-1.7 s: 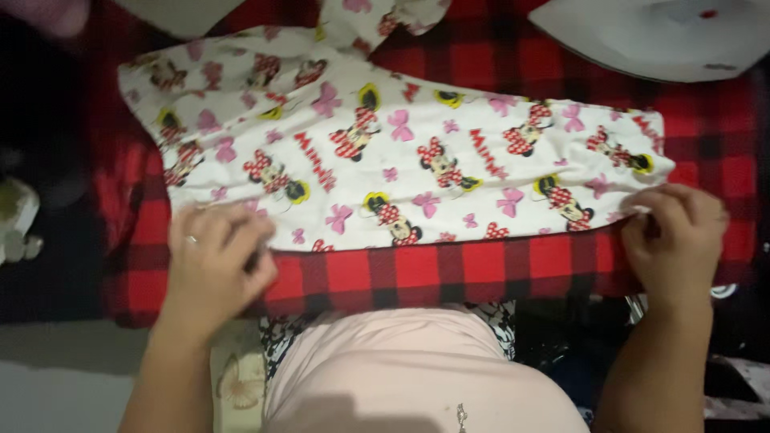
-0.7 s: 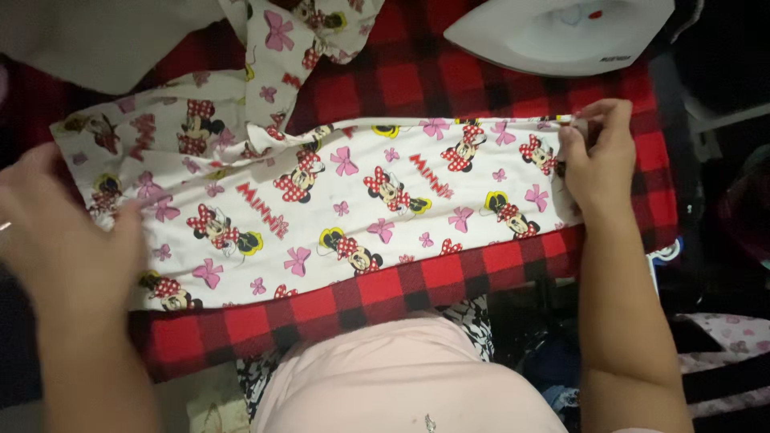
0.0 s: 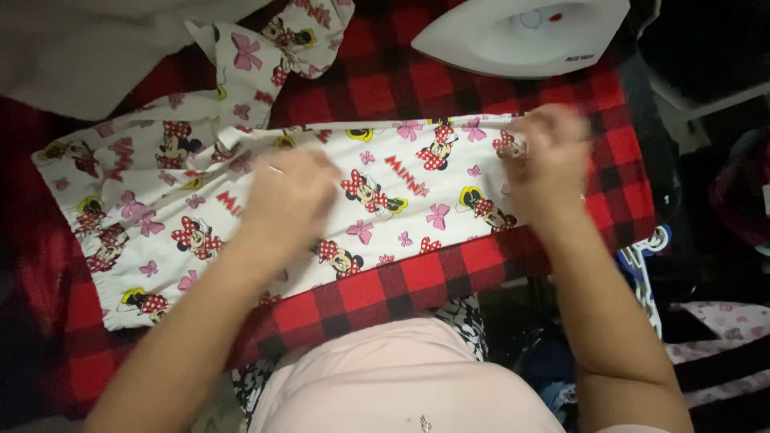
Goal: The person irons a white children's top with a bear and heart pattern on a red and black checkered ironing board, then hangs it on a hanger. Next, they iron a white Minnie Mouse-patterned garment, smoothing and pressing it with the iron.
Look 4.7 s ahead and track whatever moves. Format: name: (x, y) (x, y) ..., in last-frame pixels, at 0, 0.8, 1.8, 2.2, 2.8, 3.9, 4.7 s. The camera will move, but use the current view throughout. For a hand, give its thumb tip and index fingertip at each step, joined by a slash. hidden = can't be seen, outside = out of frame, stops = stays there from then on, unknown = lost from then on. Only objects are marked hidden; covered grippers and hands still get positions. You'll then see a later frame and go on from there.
white Minnie Mouse pants: (295, 186) (281, 193) (307, 197) stops
white clothes iron: (529, 32) (529, 32) (537, 42) (439, 174) (555, 178) (539, 171) (408, 224)
left hand: (329, 194)/(333, 177) (364, 270)/(369, 235) (378, 298)/(383, 273) (282, 201)/(273, 180) (317, 216)/(291, 163) (281, 201)/(267, 155) (271, 192)/(276, 162)
right hand: (509, 149)/(516, 130) (457, 250)/(460, 240) (537, 19)/outside (432, 178)/(442, 126) (550, 166)/(568, 126) (538, 162)/(565, 117) (401, 274)/(384, 233)

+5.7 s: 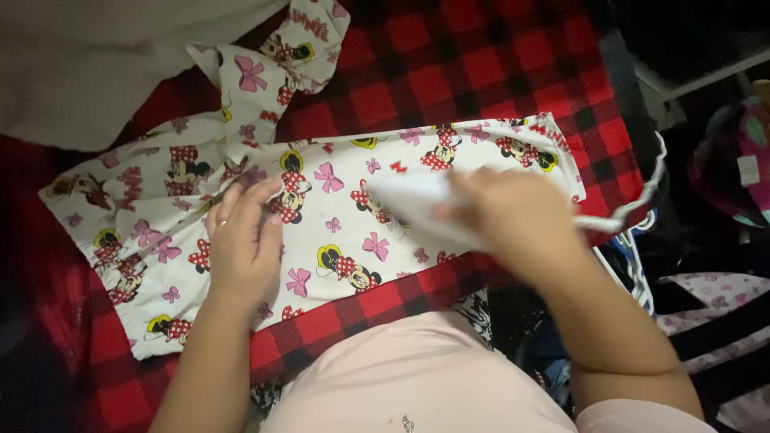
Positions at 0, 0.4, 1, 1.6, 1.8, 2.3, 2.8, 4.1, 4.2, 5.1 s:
white clothes iron: (457, 207) (545, 187) (463, 180) (758, 84) (675, 57) (410, 214) (382, 219) (481, 193) (446, 205) (408, 219)
left hand: (275, 222)/(275, 186) (279, 227)/(280, 189) (280, 226)/(263, 179) (288, 229)/(270, 180) (286, 229)/(268, 181) (231, 204)/(226, 171) (216, 200)/(219, 173) (312, 239)/(300, 185) (312, 238)/(302, 186) (298, 231)/(293, 181)
right hand: (439, 215)/(453, 184) (539, 186)/(552, 143) (443, 174)/(465, 141) (722, 122)/(751, 90) (674, 91)/(709, 56) (394, 236)/(409, 193) (376, 242)/(394, 205) (475, 214)/(489, 168) (434, 240)/(446, 198) (401, 249)/(418, 207)

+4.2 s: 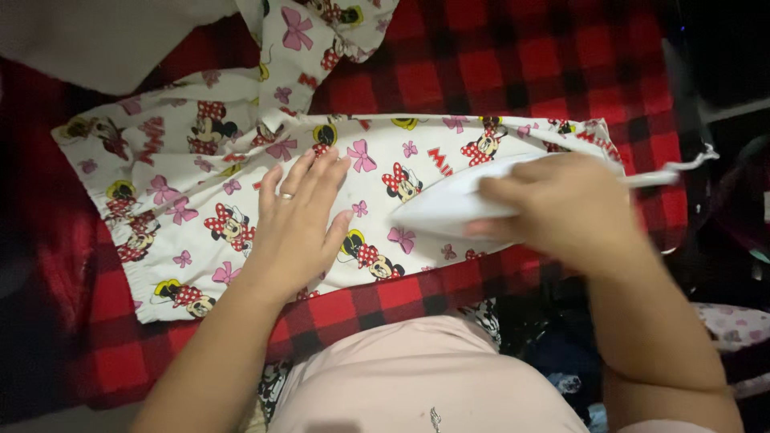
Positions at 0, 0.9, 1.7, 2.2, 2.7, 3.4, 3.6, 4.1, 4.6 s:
white Minnie Mouse pants: (349, 195) (349, 195) (349, 195) (317, 206) (388, 219) (392, 218) (389, 216) (378, 224) (378, 224)
white clothes iron: (496, 198) (455, 208) (628, 24) (585, 45) (585, 45) (585, 45) (585, 45) (493, 189) (479, 213)
left hand: (347, 217)/(343, 161) (334, 207)/(335, 156) (338, 254)/(328, 201) (181, 284)/(117, 247) (240, 324)/(193, 267) (221, 206)/(195, 161) (250, 247)/(206, 188) (276, 277)/(257, 217) (261, 300)/(230, 218)
right hand: (475, 233)/(492, 191) (439, 238)/(462, 197) (566, 69)/(579, 45) (571, 174)/(583, 151) (654, 165)/(658, 154) (394, 138)/(377, 128) (584, 43)/(581, 2) (516, 194)/(534, 155) (491, 232)/(498, 181)

